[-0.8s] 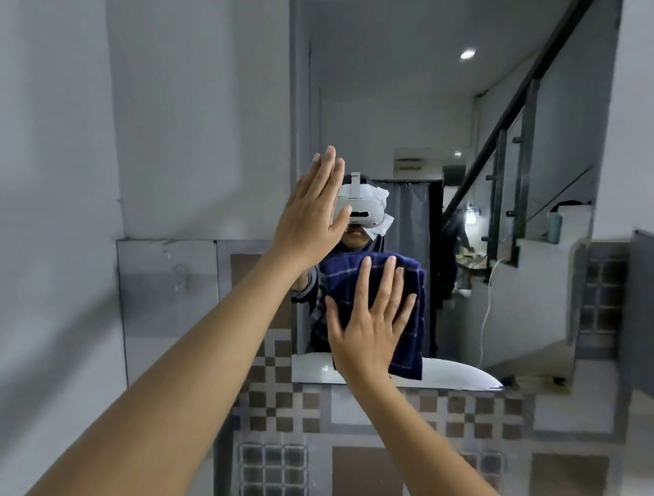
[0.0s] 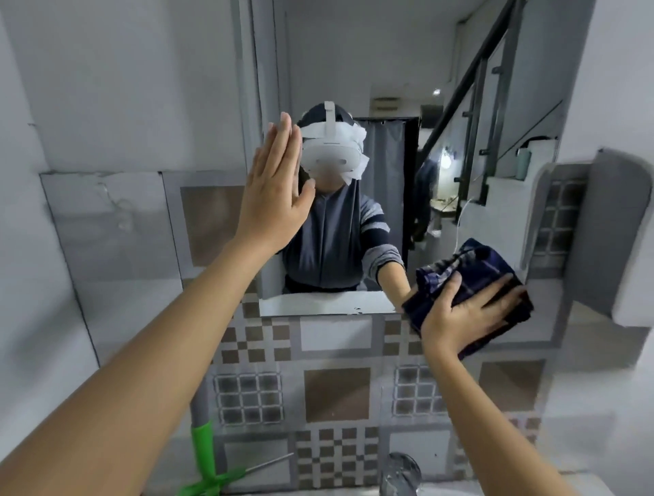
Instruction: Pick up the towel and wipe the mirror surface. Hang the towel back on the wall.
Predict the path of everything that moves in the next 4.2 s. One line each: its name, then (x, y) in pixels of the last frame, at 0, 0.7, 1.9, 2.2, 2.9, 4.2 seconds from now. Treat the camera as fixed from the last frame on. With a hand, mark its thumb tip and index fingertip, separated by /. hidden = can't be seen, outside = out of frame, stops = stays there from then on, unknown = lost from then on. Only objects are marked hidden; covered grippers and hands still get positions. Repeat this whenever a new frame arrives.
dark blue plaid towel: (468, 297) (318, 300) (192, 408) (126, 440) (127, 338) (111, 246)
left hand: (310, 177)/(293, 124) (278, 268)/(280, 253) (189, 322)/(209, 309) (127, 354)/(147, 347) (83, 281)/(97, 268) (85, 219)/(95, 197)
right hand: (460, 272)/(507, 275) (282, 278)/(329, 258) (220, 341)/(206, 315) (153, 381)/(157, 370) (148, 263)/(152, 265) (104, 221)/(124, 189)

